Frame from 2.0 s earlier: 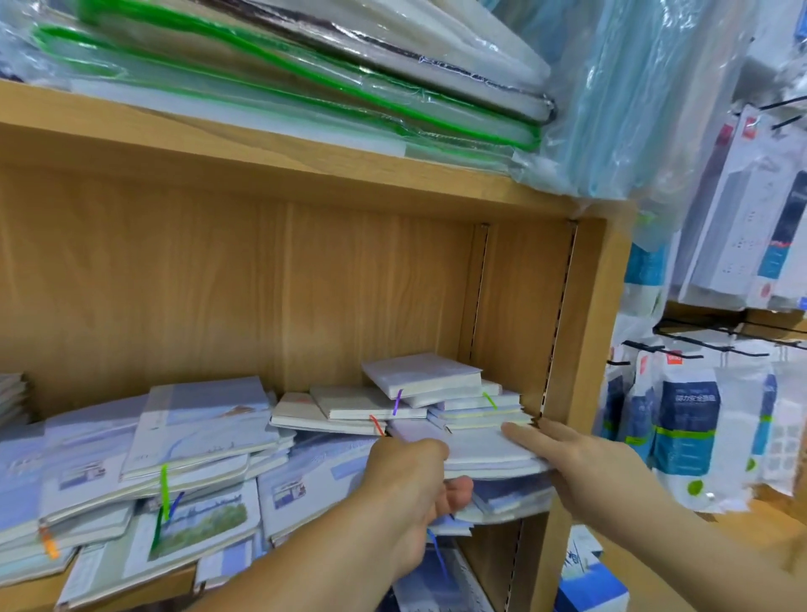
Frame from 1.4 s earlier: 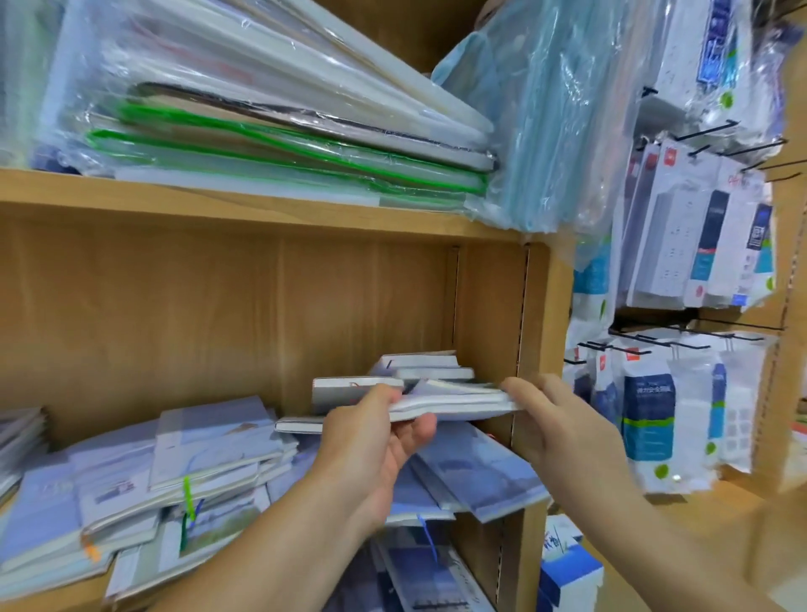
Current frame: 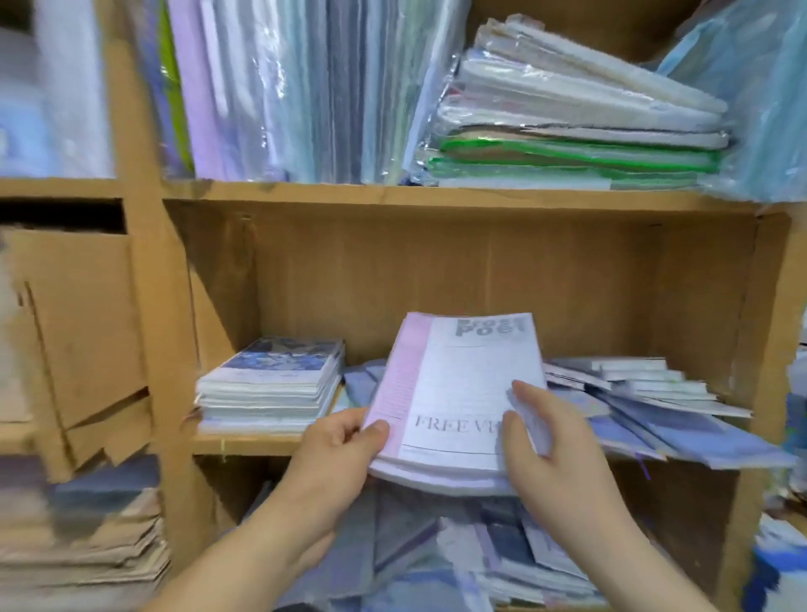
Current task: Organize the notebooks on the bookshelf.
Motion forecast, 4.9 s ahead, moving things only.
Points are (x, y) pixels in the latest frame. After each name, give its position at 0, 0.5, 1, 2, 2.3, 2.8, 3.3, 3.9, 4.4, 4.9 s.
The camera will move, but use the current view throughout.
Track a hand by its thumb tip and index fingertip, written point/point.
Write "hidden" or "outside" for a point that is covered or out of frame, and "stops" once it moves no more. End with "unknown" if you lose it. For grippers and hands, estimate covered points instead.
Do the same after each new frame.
pink-spined Free Verse notebook bundle: (460, 394) (288, 337) (282, 356) (352, 341) stops
thick blue notebook with purple ribbon: (618, 365) (618, 365) (618, 365) (618, 365) (631, 357) (625, 351) (544, 347) stops
small pale notebook with green ribbon: (643, 376) (643, 376) (643, 376) (643, 376) (643, 376) (637, 369) (565, 374) (579, 375) (568, 368) (568, 368)
pair of gray notebooks with red ribbon: (574, 376) (574, 376) (574, 376) (574, 376) (533, 359) (546, 350) (528, 368) (518, 344) (543, 344) (543, 344)
white and lavender notebook with blue label: (559, 399) (559, 399) (559, 399) (559, 399) (559, 399) (559, 399) (559, 399) (559, 399) (548, 392) (538, 386)
blue notebook bundle with blue ribbon: (606, 437) (606, 437) (606, 437) (606, 437) (606, 437) (606, 437) (606, 437) (606, 437) (619, 430) (574, 423)
pile of lavender plastic-covered notebooks: (700, 432) (700, 432) (700, 432) (700, 432) (700, 432) (673, 409) (644, 390) (644, 381) (656, 379) (657, 378)
left hand: (385, 425)/(404, 419) (221, 345)/(215, 352) (243, 388)/(245, 356) (497, 393)/(482, 368) (615, 396)/(623, 351) (595, 365)/(635, 360) (503, 364)/(553, 361) (590, 391)/(585, 376) (644, 430)/(598, 419) (565, 432)/(570, 428)
right hand: (507, 417)/(509, 383) (300, 336)/(326, 327) (291, 381)/(312, 370) (615, 391)/(610, 375) (692, 426)/(684, 396) (703, 435)/(690, 403) (647, 412)/(642, 391) (594, 399)/(589, 384) (659, 455)/(626, 403) (644, 441)/(620, 397)

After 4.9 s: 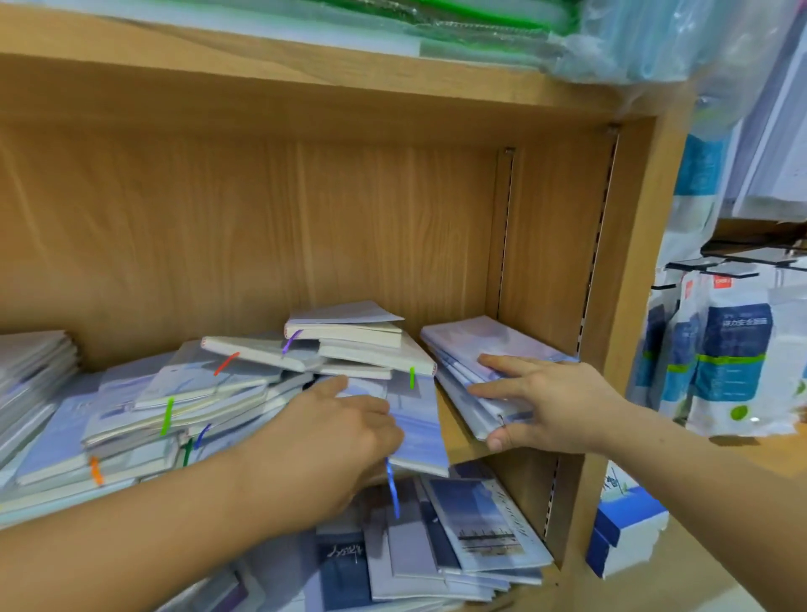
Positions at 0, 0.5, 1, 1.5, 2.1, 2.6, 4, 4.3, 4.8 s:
thick blue notebook with purple ribbon: (343, 323) (343, 323) (339, 320) (356, 316) (289, 327) (285, 356) (502, 320) (490, 332) (490, 332)
small pale notebook with green ribbon: (385, 355) (385, 355) (385, 361) (397, 348) (370, 338) (382, 272) hidden hidden (518, 377)
pair of gray notebooks with red ribbon: (267, 353) (267, 353) (267, 353) (267, 353) (267, 353) (267, 353) (267, 353) (317, 354) (285, 351)
white and lavender notebook with blue label: (347, 389) (301, 414) (337, 419) stops
blue notebook bundle with blue ribbon: (403, 427) (415, 407) (426, 443) stops
pile of lavender plastic-covered notebooks: (494, 366) (494, 399) stops
left hand: (380, 456)/(392, 442) (425, 429)/(410, 441) (325, 340)/(318, 320) (363, 357)/(345, 333) (258, 350)/(244, 353) (264, 393)/(301, 355) (477, 367)/(495, 371) (266, 391)/(279, 351) (315, 370)/(295, 371)
right hand: (484, 444)/(462, 379) (449, 381)/(450, 417) (405, 307)/(407, 337) (410, 310)/(409, 314) (395, 308)/(402, 315) (435, 292)/(410, 241) (479, 353)/(472, 339) (424, 344)/(440, 356) (331, 340)/(372, 339)

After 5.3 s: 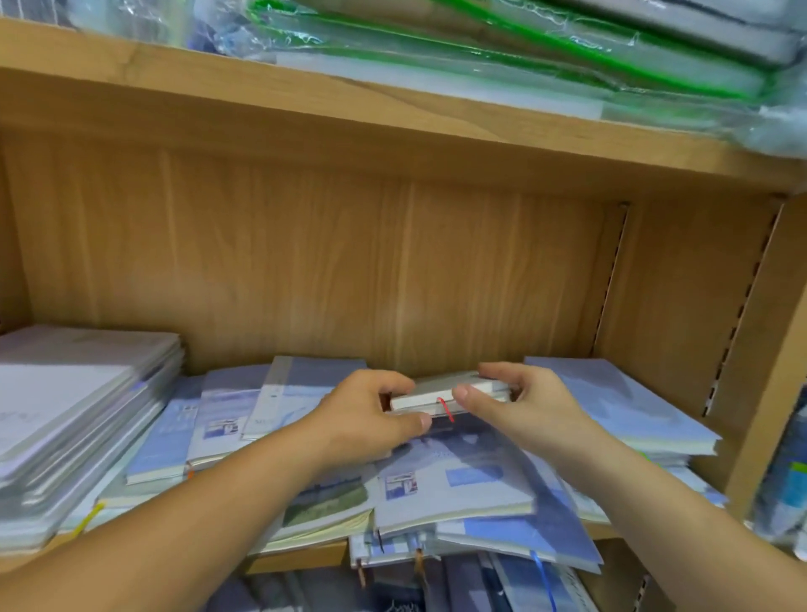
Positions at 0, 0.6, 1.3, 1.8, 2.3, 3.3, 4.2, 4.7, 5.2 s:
pair of gray notebooks with red ribbon: (448, 395) (608, 378) (628, 389) (633, 406) (639, 422) stops
white and lavender notebook with blue label: (451, 477) (451, 477) (461, 451) (532, 373) (621, 378) (624, 385) (624, 385) (624, 385) hidden
blue notebook bundle with blue ribbon: (536, 524) (536, 524) (536, 524) (536, 524) (516, 486) (491, 464) (498, 505) (526, 494) (619, 345)
left hand: (434, 416)/(427, 406) (551, 424)/(563, 374) (423, 499)/(414, 486) (473, 449)/(511, 416) (561, 516)/(500, 477) (474, 532)/(460, 488) (446, 571)/(424, 534) (442, 534)/(432, 538) (576, 354)/(572, 377)
right hand: (455, 393)/(479, 363) (636, 392)/(644, 354) (559, 412)/(539, 389) (605, 372)/(582, 350) (632, 409)/(619, 394) (500, 537)/(508, 469) outside/(524, 531) outside/(565, 510) (674, 408)/(669, 348)

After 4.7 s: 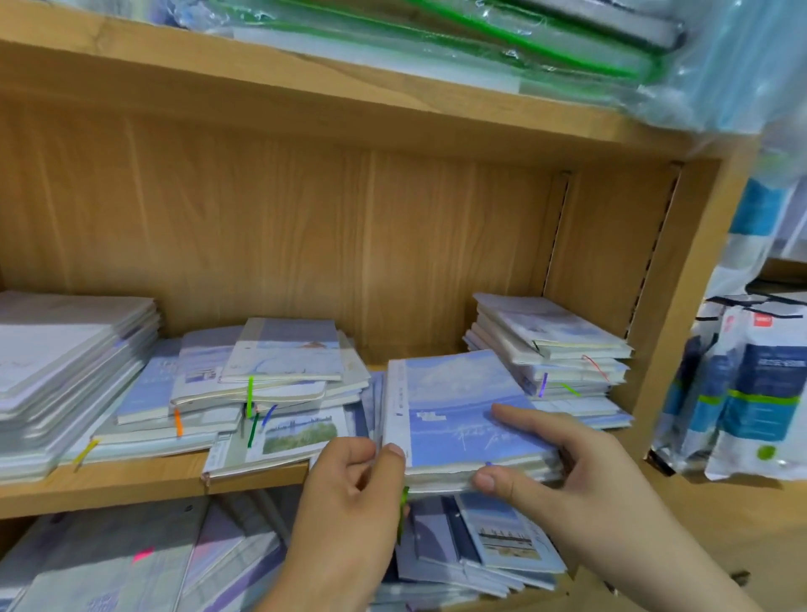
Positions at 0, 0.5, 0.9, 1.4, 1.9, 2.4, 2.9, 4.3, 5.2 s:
blue notebook bundle with blue ribbon: (464, 414) (543, 298) (553, 313) (566, 312) stops
lavender notebook with framed picture: (373, 401) (373, 401) (373, 401) (391, 406) (420, 430) (419, 415) (435, 405) (430, 444) (430, 444)
blue and white notebooks with lime ribbon: (286, 352) (286, 352) (286, 352) (286, 352) (286, 352) (286, 352) (298, 361) (267, 357) (420, 378)
white and lavender notebook with small photos: (204, 366) (204, 366) (204, 366) (204, 366) (204, 366) (204, 366) (204, 366) hidden (278, 376)
left hand: (392, 442)/(385, 447) (506, 299)/(504, 319) (492, 384)/(500, 373) (345, 493)/(365, 474) (347, 468)/(356, 417) (323, 430)/(330, 411) (270, 410)/(277, 375) (229, 353)/(244, 334) (267, 417)/(283, 377)
right hand: (488, 492)/(486, 414) (575, 336)/(581, 292) (539, 342)/(552, 316) (394, 478)/(393, 441) (450, 466)/(454, 459) (398, 467)/(390, 432) (405, 443)/(411, 419) (296, 358)/(328, 388) (381, 423)/(381, 383)

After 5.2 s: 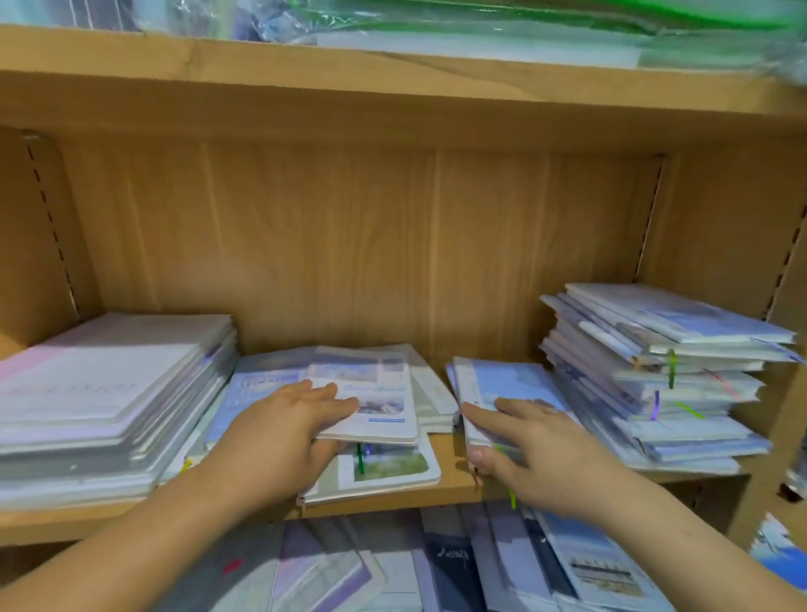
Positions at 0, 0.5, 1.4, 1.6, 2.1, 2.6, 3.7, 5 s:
blue and white notebooks with lime ribbon: (511, 397) (520, 443) stops
white and lavender notebook with small photos: (363, 397) (482, 352) (487, 394) (487, 394) (487, 394) hidden hidden hidden
pair of gray notebooks with blue and green ribbons: (426, 389) (426, 389) (377, 385) (383, 384) (465, 364) (531, 422) stops
notebook with green landscape picture: (376, 464) (376, 464) (376, 464) (376, 464) (376, 464) (382, 436) (506, 337) (543, 396)
blue Time Travel notebook bundle with orange ribbon: (258, 397) (258, 397) (258, 397) (258, 397) (258, 397) (258, 397) (290, 399) (315, 456)
left hand: (349, 438)/(361, 394) (449, 379)/(473, 340) (363, 418)/(368, 382) (365, 421)/(373, 385) (431, 390)/(438, 365) (402, 493)/(364, 465) (310, 459)/(286, 413) (243, 487)/(239, 492)
right hand: (470, 447)/(463, 401) (572, 342)/(568, 303) (391, 393)/(421, 382) (405, 379)/(434, 360) (510, 346)/(516, 330) (453, 438)/(446, 406) (556, 365)/(529, 347) (249, 582)/(315, 481)

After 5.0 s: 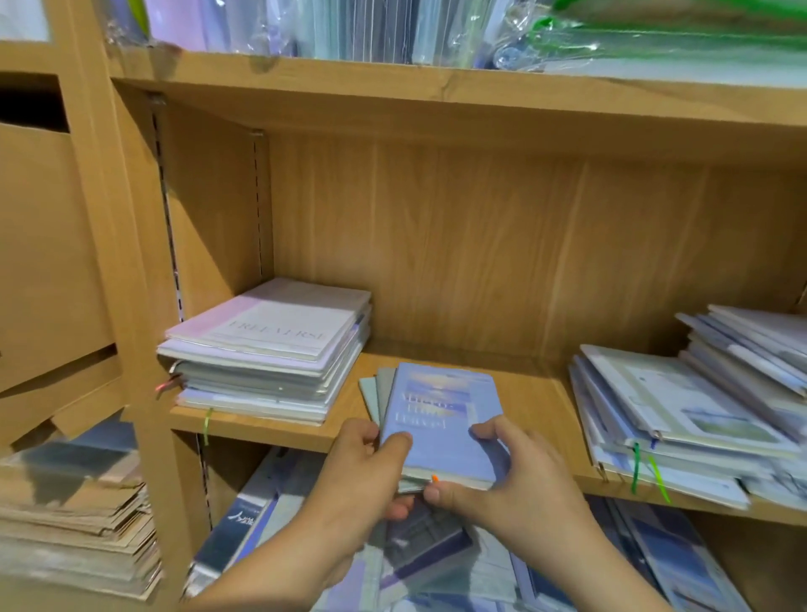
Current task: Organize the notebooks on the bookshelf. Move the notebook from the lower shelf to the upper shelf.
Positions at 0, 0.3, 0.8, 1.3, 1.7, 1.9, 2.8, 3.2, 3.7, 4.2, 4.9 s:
blue Time Travel notebook bundle with orange ribbon: (441, 423) (480, 414) (653, 366) (624, 351) stops
green and purple plaid notebook: (442, 445) (442, 445) (442, 445) (442, 445) (442, 445) (257, 533) (301, 520) (312, 520) outside outside (223, 324)
left hand: (404, 431)/(396, 435) (450, 411)/(464, 404) (664, 375)/(653, 391) (456, 515)/(482, 521) (294, 588)/(311, 594) (288, 560)/(269, 548) (311, 538)/(298, 556) (312, 511)/(306, 497) (266, 591)/(270, 568) outside/(50, 535) (169, 385)/(174, 342)
right hand: (427, 499)/(464, 438) (484, 494)/(515, 421) (667, 419)/(658, 365) (487, 497)/(492, 497) (367, 535)/(372, 476) (320, 584)/(325, 523) (390, 514)/(401, 493) (393, 525)/(403, 503) (368, 580)/(385, 545) (279, 562)/(310, 509) (255, 359)/(304, 313)

